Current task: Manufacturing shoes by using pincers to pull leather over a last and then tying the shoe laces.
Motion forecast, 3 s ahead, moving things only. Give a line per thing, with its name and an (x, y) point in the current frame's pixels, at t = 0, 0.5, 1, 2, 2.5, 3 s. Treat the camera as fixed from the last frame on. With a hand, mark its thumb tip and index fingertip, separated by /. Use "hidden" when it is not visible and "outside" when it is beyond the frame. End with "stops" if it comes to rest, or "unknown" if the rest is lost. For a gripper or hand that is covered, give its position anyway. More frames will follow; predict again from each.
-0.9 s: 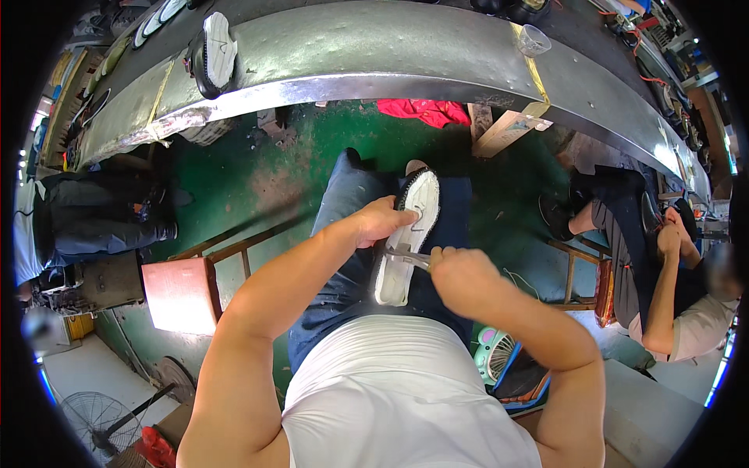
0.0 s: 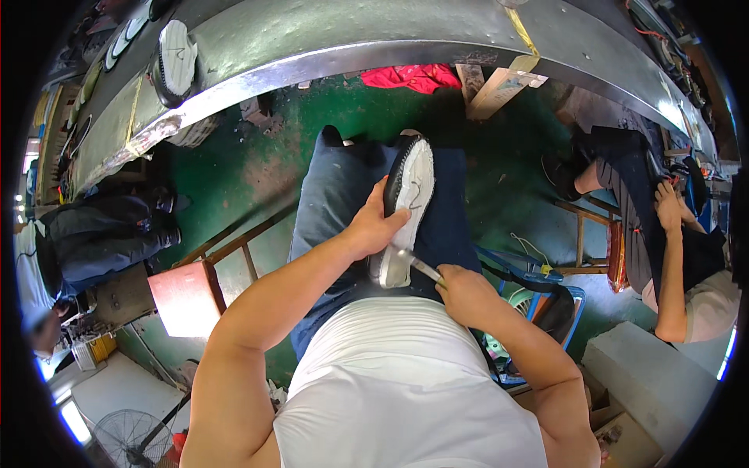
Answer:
black leather shoe on a last: (405, 211) (404, 215) (395, 210) (373, 204) (366, 200) (356, 193)
metal lasting pincers with yellow handles: (426, 270) (439, 283) (450, 233) (435, 11) stops
red-orange shoelace: hidden hidden hidden (382, 221) (381, 186) (380, 154)
left hand: (409, 213)/(393, 178) (395, 251)/(373, 204) (394, 195)/(381, 185) (355, 244)/(364, 221) (373, 205)/(373, 207) (414, 205)/(408, 192)
right hand: (438, 286)/(444, 282) (445, 298)/(452, 290) (451, 244)/(453, 256) (401, 252)/(401, 222) (380, 167)/(387, 173) (367, 129)/(362, 123)

